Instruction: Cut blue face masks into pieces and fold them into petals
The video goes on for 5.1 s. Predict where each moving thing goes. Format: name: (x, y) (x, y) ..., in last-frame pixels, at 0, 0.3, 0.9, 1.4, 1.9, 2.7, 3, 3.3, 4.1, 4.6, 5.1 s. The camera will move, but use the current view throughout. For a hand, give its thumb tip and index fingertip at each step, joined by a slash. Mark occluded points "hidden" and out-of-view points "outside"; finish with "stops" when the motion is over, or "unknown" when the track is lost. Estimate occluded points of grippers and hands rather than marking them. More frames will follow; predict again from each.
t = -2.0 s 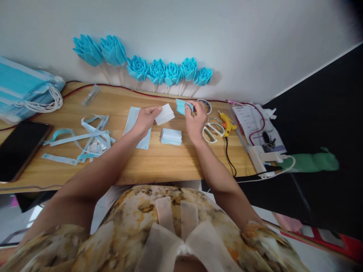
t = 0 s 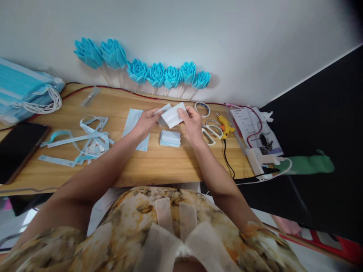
small bunch of cut mask pieces: (164, 113) (167, 118) (164, 112) (168, 119) (171, 117) (169, 119) (169, 119) (170, 119) (168, 120) (169, 123) (172, 118)
left hand: (167, 110)/(167, 113) (165, 105)/(170, 115) (163, 107)/(163, 112) (171, 116)/(169, 119) (165, 109)/(166, 119) (163, 103)/(166, 118) (170, 115)/(167, 120) (170, 115)/(166, 122) (171, 117)/(168, 118) (174, 121)/(168, 125) (171, 118)/(162, 126)
right hand: (179, 107)/(177, 111) (175, 110)/(174, 113) (167, 116)/(169, 108) (171, 112)/(172, 114) (181, 107)/(183, 116) (173, 112)/(173, 116) (173, 113)/(173, 115) (179, 107)/(178, 104) (171, 114)/(171, 117) (171, 115)/(173, 120) (177, 109)/(178, 117)

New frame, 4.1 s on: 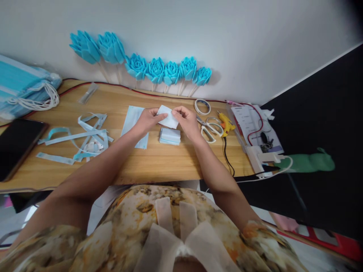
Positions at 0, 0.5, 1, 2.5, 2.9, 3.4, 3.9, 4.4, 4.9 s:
left hand: (171, 115)/(168, 115) (174, 118)/(168, 122) (171, 115)/(162, 124) (173, 114)/(166, 123) (175, 119)/(169, 123) (175, 121)/(168, 128) (171, 112)/(163, 122) (175, 119)/(169, 120) (175, 119)/(166, 122)
right hand: (172, 111)/(171, 114) (171, 112)/(173, 118) (177, 107)/(178, 114) (174, 109)/(179, 120) (175, 107)/(178, 118) (176, 108)/(179, 117) (177, 107)/(179, 115) (174, 109)/(174, 113) (175, 108)/(178, 117)

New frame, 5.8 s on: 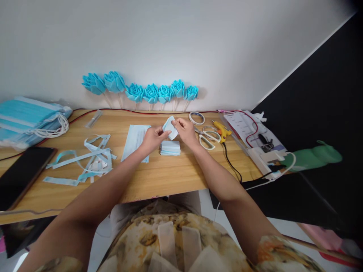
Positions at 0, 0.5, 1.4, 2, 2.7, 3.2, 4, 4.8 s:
left hand: (171, 131)/(165, 138) (171, 131)/(165, 138) (162, 119)/(161, 114) (169, 128)/(167, 128) (162, 118)/(161, 131) (166, 124)/(165, 125) (165, 121)/(163, 127) (168, 126)/(164, 127)

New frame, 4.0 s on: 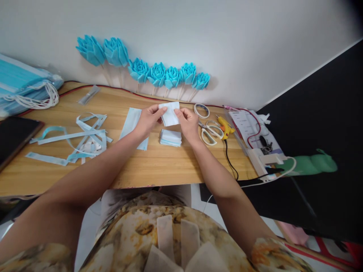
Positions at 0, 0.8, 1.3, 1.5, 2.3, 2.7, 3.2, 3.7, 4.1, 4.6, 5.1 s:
small bunch of cut mask pieces: (170, 114) (168, 117) (168, 119) (168, 121) (168, 121) (170, 125) (171, 117) (170, 115) (168, 114) (171, 112) (179, 106)
left hand: (170, 107)/(166, 114) (173, 114)/(168, 114) (175, 116)/(168, 118) (178, 118)/(168, 119) (173, 109)/(167, 117) (175, 121)/(166, 120) (168, 108)/(164, 110) (173, 114)/(170, 113) (173, 113)/(168, 112) (173, 113)/(170, 114) (171, 105)/(169, 117)
right hand: (175, 109)/(180, 120) (171, 112)/(175, 120) (171, 113)/(175, 121) (169, 114)/(174, 122) (168, 116)/(173, 123) (169, 119)/(174, 125) (172, 112)/(178, 120) (175, 108)/(180, 119) (173, 111)/(175, 117) (176, 109)/(179, 116) (184, 102)/(185, 110)

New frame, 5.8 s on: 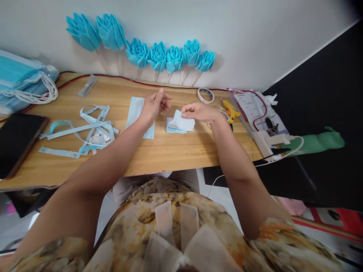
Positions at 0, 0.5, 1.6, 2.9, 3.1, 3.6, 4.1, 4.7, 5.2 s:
thick stack of cut mask pieces: (175, 127) (175, 127) (177, 105) (176, 112) (176, 108) (163, 111) (163, 116) stops
left hand: (167, 81)/(170, 100) (169, 84)/(170, 100) (176, 102)/(174, 87) (182, 105)/(180, 95) (183, 109)/(182, 101) (167, 110)/(169, 108) (165, 116)/(169, 111) stops
right hand: (181, 118)/(183, 119) (175, 123)/(175, 120) (180, 107)/(178, 98) (177, 110)/(175, 96) (176, 107)/(173, 92) (175, 103)/(173, 106) (170, 111)/(168, 107) (172, 110)/(171, 108) (172, 111)/(173, 110)

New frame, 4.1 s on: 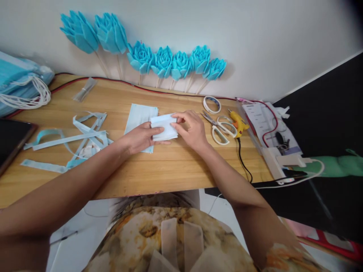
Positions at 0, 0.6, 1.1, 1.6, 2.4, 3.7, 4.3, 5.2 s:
thick stack of cut mask pieces: (164, 128) (165, 127) (165, 127) (166, 126) (148, 109) (167, 130) (150, 111) (151, 112)
single white cut mask piece: hidden hidden hidden hidden (175, 132) hidden (168, 135) (168, 135)
single white cut mask piece: hidden hidden hidden hidden hidden hidden (181, 129) (174, 132)
left hand: (166, 129)/(171, 122) (166, 128)/(172, 124) (166, 128)/(172, 125) (166, 123)/(174, 122) (146, 109)/(154, 107) (166, 119)/(175, 122) (141, 103)/(147, 105) (142, 103)/(152, 105)
right hand: (172, 123)/(170, 119) (174, 122)/(173, 120) (174, 123)/(176, 123) (174, 122)/(176, 124) (180, 129)/(179, 123) (177, 126)/(179, 128) (184, 120)/(187, 116) (177, 127)/(177, 123)

